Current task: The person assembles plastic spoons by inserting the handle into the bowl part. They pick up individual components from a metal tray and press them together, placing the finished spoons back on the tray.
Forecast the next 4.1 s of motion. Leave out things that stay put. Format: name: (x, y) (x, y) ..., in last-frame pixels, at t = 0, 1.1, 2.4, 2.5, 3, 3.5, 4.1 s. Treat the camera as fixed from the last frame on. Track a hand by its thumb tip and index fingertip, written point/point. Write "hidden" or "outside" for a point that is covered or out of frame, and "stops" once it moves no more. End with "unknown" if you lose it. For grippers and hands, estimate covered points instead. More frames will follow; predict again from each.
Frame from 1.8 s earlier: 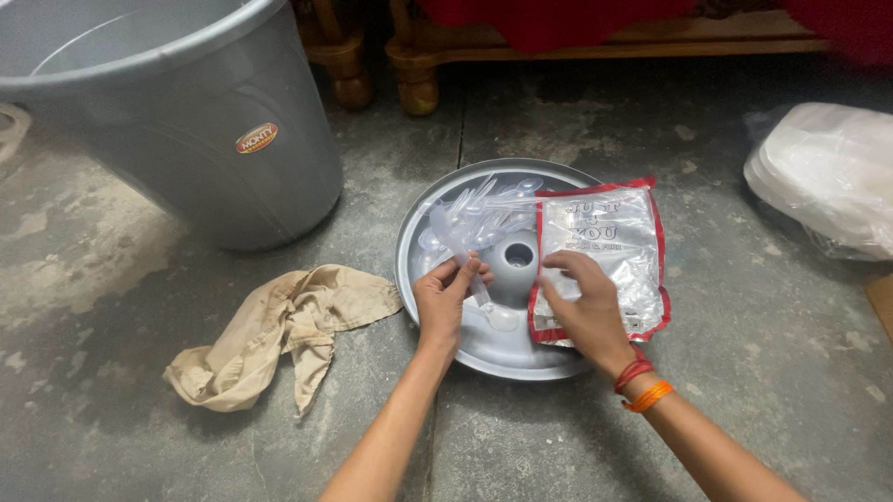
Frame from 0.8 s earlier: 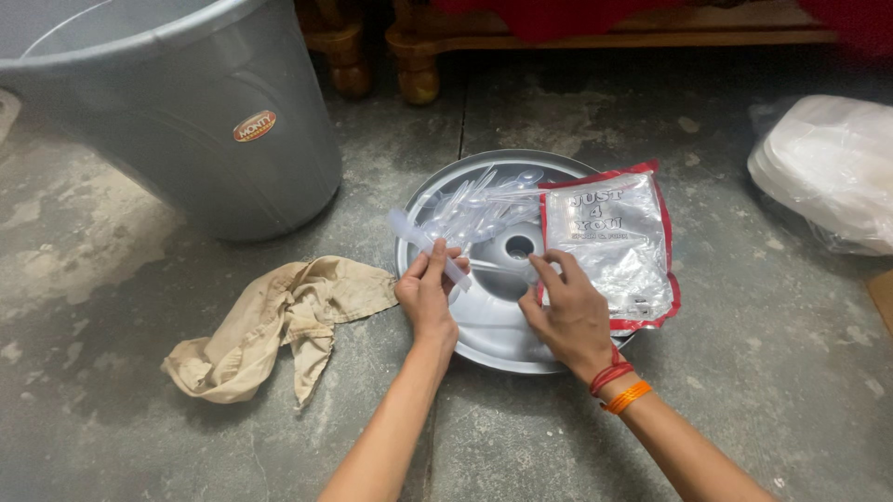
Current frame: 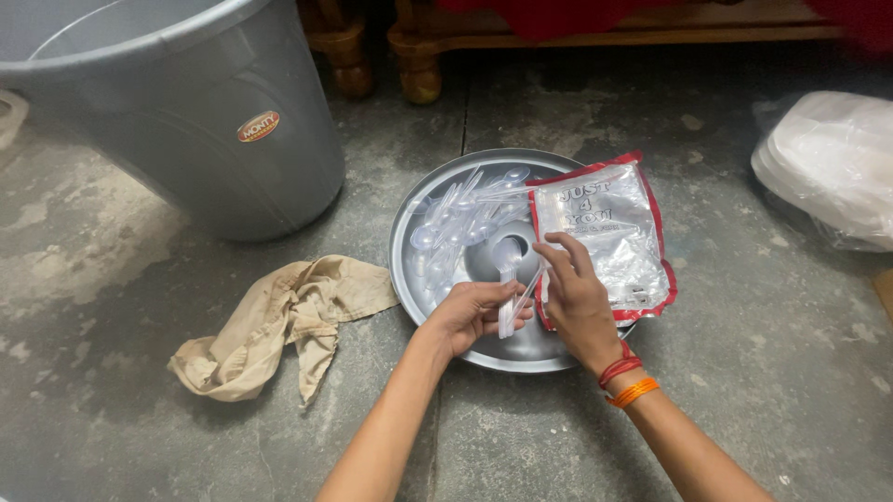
stack of clear plastic spoons: (508, 290) (515, 301) (516, 307) (520, 308) (552, 299) (624, 278) (660, 296)
clear plastic spoon: (530, 284) (517, 298) hidden hidden hidden hidden hidden
left hand: (514, 284)/(523, 290) (521, 296)/(530, 305) (519, 318)/(522, 315) (520, 321)/(523, 322) (533, 315)/(529, 303) (549, 294)/(530, 252) (577, 296)/(565, 266)
right hand: (552, 280)/(539, 245) (536, 293)/(515, 252) (546, 305)/(529, 269) (555, 294)/(536, 269) (566, 315)/(548, 280) (624, 289)/(620, 269) (682, 315)/(675, 295)

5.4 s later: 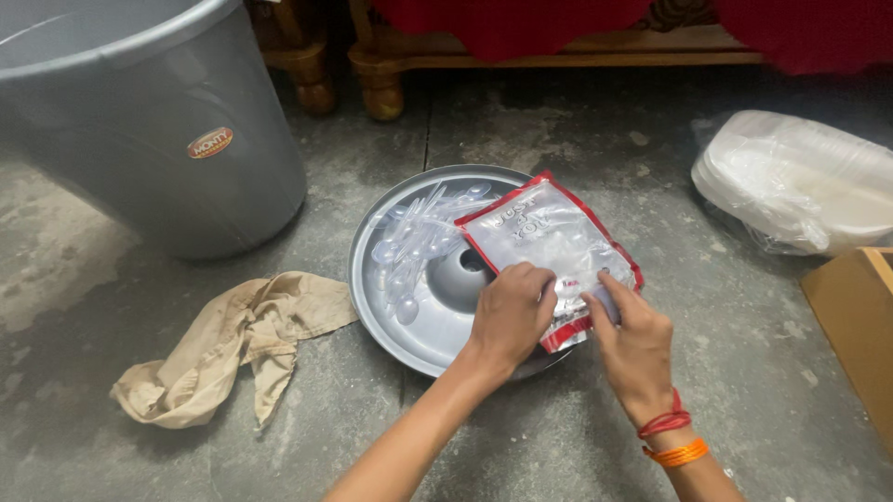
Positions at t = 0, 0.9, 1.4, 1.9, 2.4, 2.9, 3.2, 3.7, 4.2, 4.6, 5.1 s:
stack of clear plastic spoons: (592, 289) (562, 290) (560, 298) (557, 303) (554, 305) (532, 309) (525, 305) (522, 299) (536, 281) (526, 282) (563, 274)
silver plastic bag with red border: (550, 258) (547, 272) (539, 270) (554, 275) (550, 276) (535, 281) (529, 277) (530, 272) (544, 267) (539, 263) (577, 263)
left hand: (552, 288)/(550, 283) (496, 266)/(509, 284) (514, 272)/(517, 277) (533, 288)/(536, 294) (519, 271)/(529, 291) (511, 276)/(511, 293) (511, 271)/(506, 273) (503, 260)/(502, 275) (491, 245)/(506, 312) (498, 276)/(513, 288) (538, 301)/(537, 285)
right hand: (586, 299)/(602, 275) (557, 303)/(569, 297) (553, 314)/(564, 297) (542, 308)/(556, 284) (534, 319)/(542, 286) (524, 330)/(528, 292) (526, 327)/(521, 285) (511, 314)/(516, 295) (536, 295)/(534, 265) (530, 306)/(530, 261) (567, 303)/(582, 256)

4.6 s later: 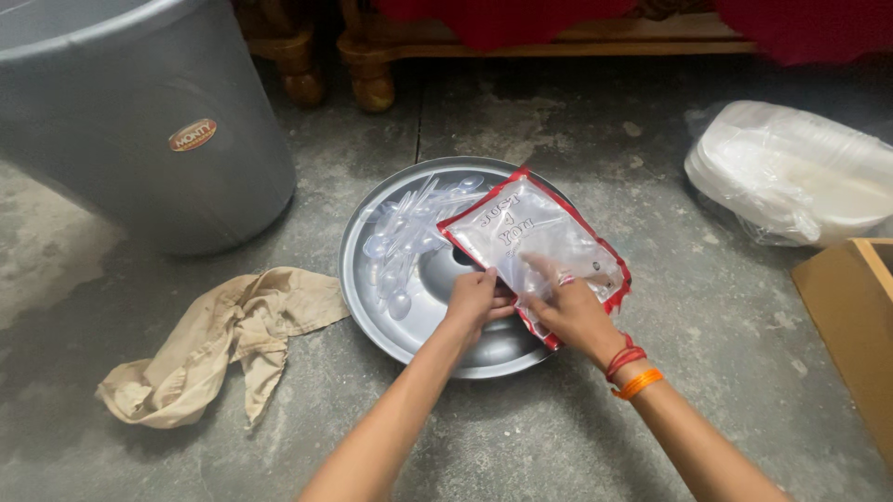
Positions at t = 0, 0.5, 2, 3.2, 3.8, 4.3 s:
stack of clear plastic spoons: (520, 273) (557, 266) hidden hidden hidden hidden
silver plastic bag with red border: (533, 255) (571, 255) (582, 261) stops
left hand: (492, 269)/(507, 281) (532, 293)/(532, 277) (457, 271)/(448, 227) (431, 263)/(404, 229) (420, 250)/(391, 240) (447, 254)/(432, 240)
right hand: (524, 298)/(524, 253) (561, 294)/(576, 248) (491, 291)/(492, 255) (460, 297)/(465, 264) (454, 296)/(454, 271) (442, 314)/(448, 307)

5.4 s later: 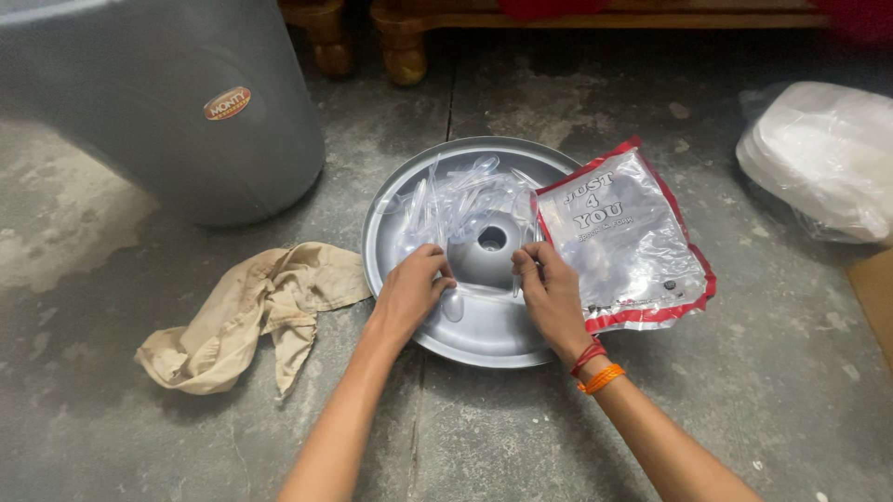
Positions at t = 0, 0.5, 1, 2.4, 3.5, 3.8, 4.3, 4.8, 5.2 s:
clear plastic spoon: (518, 268) (508, 272) (505, 269) (519, 262) (512, 261) (510, 270) (516, 257) (533, 253) (476, 271)
left hand: (454, 283)/(448, 274) (466, 297)/(455, 282) (438, 243)/(418, 225) (457, 265)/(457, 262) (464, 270)/(452, 278) (466, 277)/(459, 278) stops
right hand: (517, 254)/(516, 264) (506, 262)/(507, 269) (502, 266)/(502, 269) (516, 262)/(517, 236) (505, 272)/(510, 257) (499, 276)/(500, 258) (518, 269)/(514, 236) (526, 265)/(521, 226) (493, 291)/(478, 247)

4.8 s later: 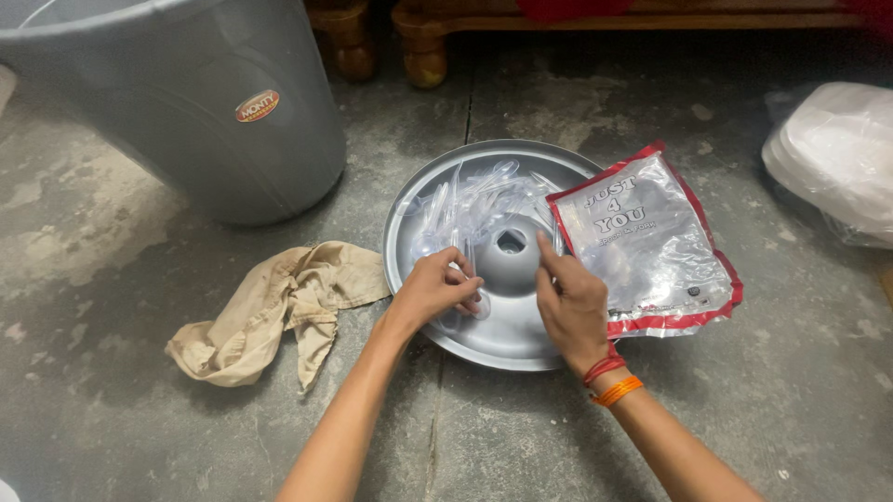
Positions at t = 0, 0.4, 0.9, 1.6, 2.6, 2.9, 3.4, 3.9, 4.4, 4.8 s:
clear plastic spoon: (548, 257) (490, 274) (477, 278) (471, 274) (431, 247) (431, 250) (457, 269) (455, 267) (452, 266) (427, 247)
clear plastic spoon: (473, 284) (474, 286) (474, 284) (468, 276) (428, 247) (429, 250) (455, 269) (454, 267) (450, 266) (424, 247)
clear plastic spoon: hidden hidden hidden hidden (489, 282) (500, 279) (523, 272) (489, 308) (483, 296) (497, 280)
left hand: (479, 281)/(471, 279) (481, 283)/(468, 285) (478, 281)/(477, 281) (473, 266)/(477, 261) (439, 242)/(440, 245) (439, 243)/(440, 246) (463, 259)/(463, 258) (466, 261)/(464, 260) (463, 261)/(461, 260) (440, 245)/(440, 245)
right hand: (541, 268)/(537, 229) (507, 294)/(493, 250) (490, 314)/(483, 260) (488, 308)/(478, 260) (505, 296)/(508, 277) (503, 288)/(513, 260) (534, 269)/(538, 243) (486, 321)/(476, 310) (488, 318)/(478, 294) (505, 284)/(500, 274)

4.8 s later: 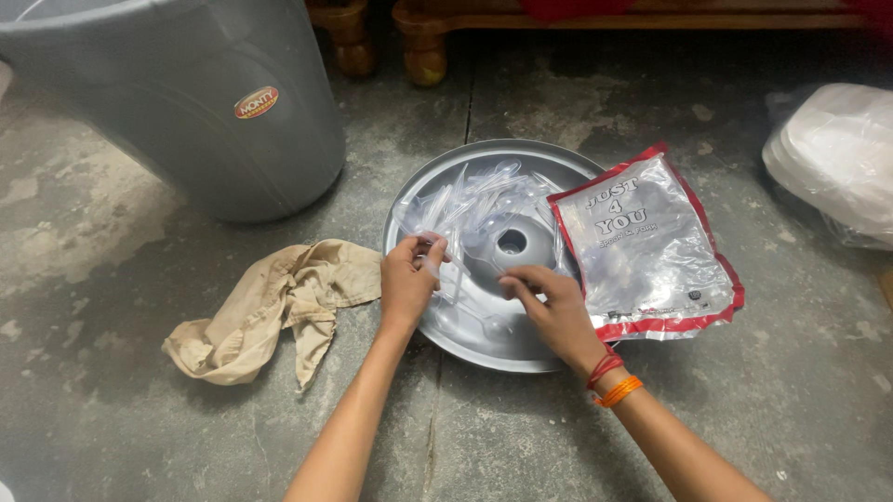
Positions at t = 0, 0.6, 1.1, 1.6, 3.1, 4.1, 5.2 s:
clear plastic spoon: (430, 245) (430, 242) (476, 280) (474, 280) (456, 281) (465, 252) (474, 259)
clear plastic spoon: (427, 245) (427, 242) (474, 280) (472, 280) (455, 281) (463, 252) (473, 259)
clear plastic spoon: (500, 279) (522, 260) (494, 277) (478, 280) (458, 281) (466, 253) (476, 260)
left hand: (442, 243)/(443, 244) (446, 242)/(449, 243) (486, 278)/(487, 278) (482, 279)/(483, 276) (465, 270)/(462, 272) (462, 239)/(467, 247) (466, 244)/(473, 252)
right hand: (508, 284)/(503, 273) (521, 272)/(523, 253) (503, 286)/(500, 261) (493, 312)/(484, 259) (508, 283)/(516, 281) (498, 288)/(506, 278) (518, 281)/(518, 261)

